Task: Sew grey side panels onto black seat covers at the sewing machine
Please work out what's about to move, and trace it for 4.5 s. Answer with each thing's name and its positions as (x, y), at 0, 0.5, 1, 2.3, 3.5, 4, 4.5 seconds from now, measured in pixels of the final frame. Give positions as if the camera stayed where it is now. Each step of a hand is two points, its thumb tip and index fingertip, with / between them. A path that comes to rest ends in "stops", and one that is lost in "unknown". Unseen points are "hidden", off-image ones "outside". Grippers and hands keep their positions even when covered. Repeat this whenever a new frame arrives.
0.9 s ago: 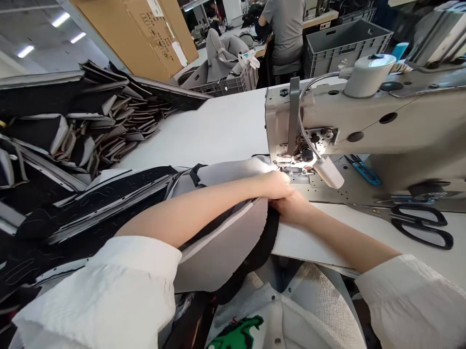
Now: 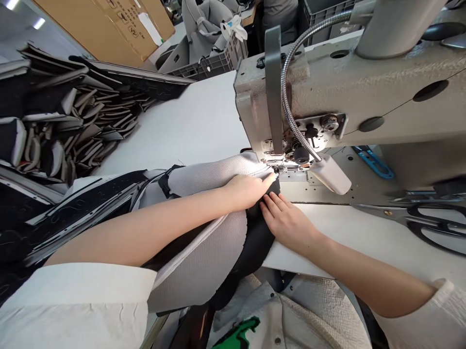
black seat cover with grey side panels: (186, 223) (179, 229) (179, 226) (151, 245) (172, 229) (175, 213) (185, 204)
left hand: (254, 191)/(273, 175) (265, 189)/(277, 182) (258, 195)/(275, 185) (227, 240)/(251, 220) (256, 230)/(266, 229) (264, 215)/(269, 216) (270, 191)/(274, 195)
right hand: (270, 217)/(262, 204) (271, 214)/(262, 200) (258, 240)/(245, 222) outside (255, 263)/(249, 245) (262, 245)/(255, 230) (271, 215)/(262, 205)

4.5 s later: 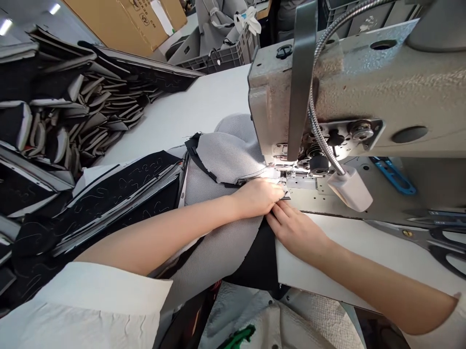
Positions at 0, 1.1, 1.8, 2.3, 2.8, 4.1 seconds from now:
black seat cover with grey side panels: (186, 204) (186, 199) (189, 196) (187, 196) (185, 199) (189, 193)
left hand: (276, 197)/(280, 201) (276, 193)/(279, 192) (277, 189)/(280, 188) (269, 195)/(281, 192) (265, 202)/(281, 189) (263, 199)/(277, 186)

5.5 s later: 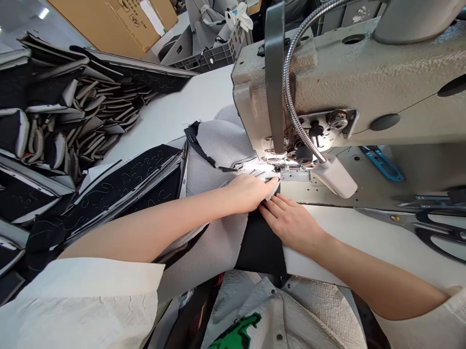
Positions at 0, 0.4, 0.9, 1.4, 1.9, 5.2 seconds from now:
black seat cover with grey side panels: (185, 192) (186, 189) (182, 187) (183, 186) (182, 185) (192, 186)
left hand: (257, 196)/(276, 179) (262, 186)/(276, 178) (264, 197)/(277, 175) (263, 196)/(277, 178) (259, 202)/(275, 181) (270, 204)/(275, 177)
right hand: (268, 217)/(260, 206) (273, 215)/(261, 199) (279, 235)/(256, 218) (277, 223)/(259, 211) (267, 237)/(250, 222) (239, 272)/(222, 276)

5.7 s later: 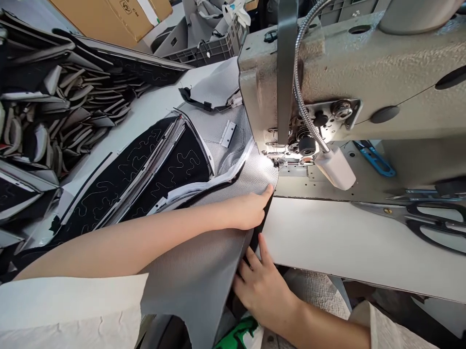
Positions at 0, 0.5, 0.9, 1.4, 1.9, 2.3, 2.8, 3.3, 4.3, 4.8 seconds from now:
black seat cover with grey side panels: (191, 179) (189, 177) (188, 175) (182, 186) (179, 185) (178, 179) (177, 166) (180, 153) (176, 144) (177, 147)
left hand: (259, 208)/(271, 183) (263, 214)/(272, 181) (269, 198)/(275, 169) (224, 281)/(255, 238) (236, 254)/(253, 226) (252, 228)/(262, 205) (251, 199)/(269, 183) (260, 192)/(273, 188) (268, 161)/(273, 164) (267, 156)/(271, 159)
right hand: (235, 280)/(228, 272) (252, 267)/(243, 250) (267, 253)/(255, 238) (259, 266)/(255, 257) (259, 270)/(252, 258) (263, 265)/(252, 251) (268, 254)/(257, 238) (266, 235)/(259, 219) (269, 213)/(262, 200) (270, 213)/(261, 201)

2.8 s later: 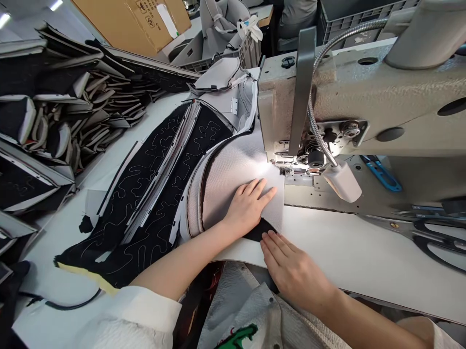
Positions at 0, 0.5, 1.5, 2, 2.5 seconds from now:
black seat cover with grey side panels: (189, 170) (193, 158) (188, 149) (188, 151) (171, 153)
left hand: (257, 206)/(275, 190) (266, 199)/(278, 196) (275, 169)/(279, 172) (273, 165)/(277, 167) (229, 153)/(226, 126)
right hand: (272, 261)/(261, 244) (270, 242)/(264, 226) (274, 220)/(267, 207) stops

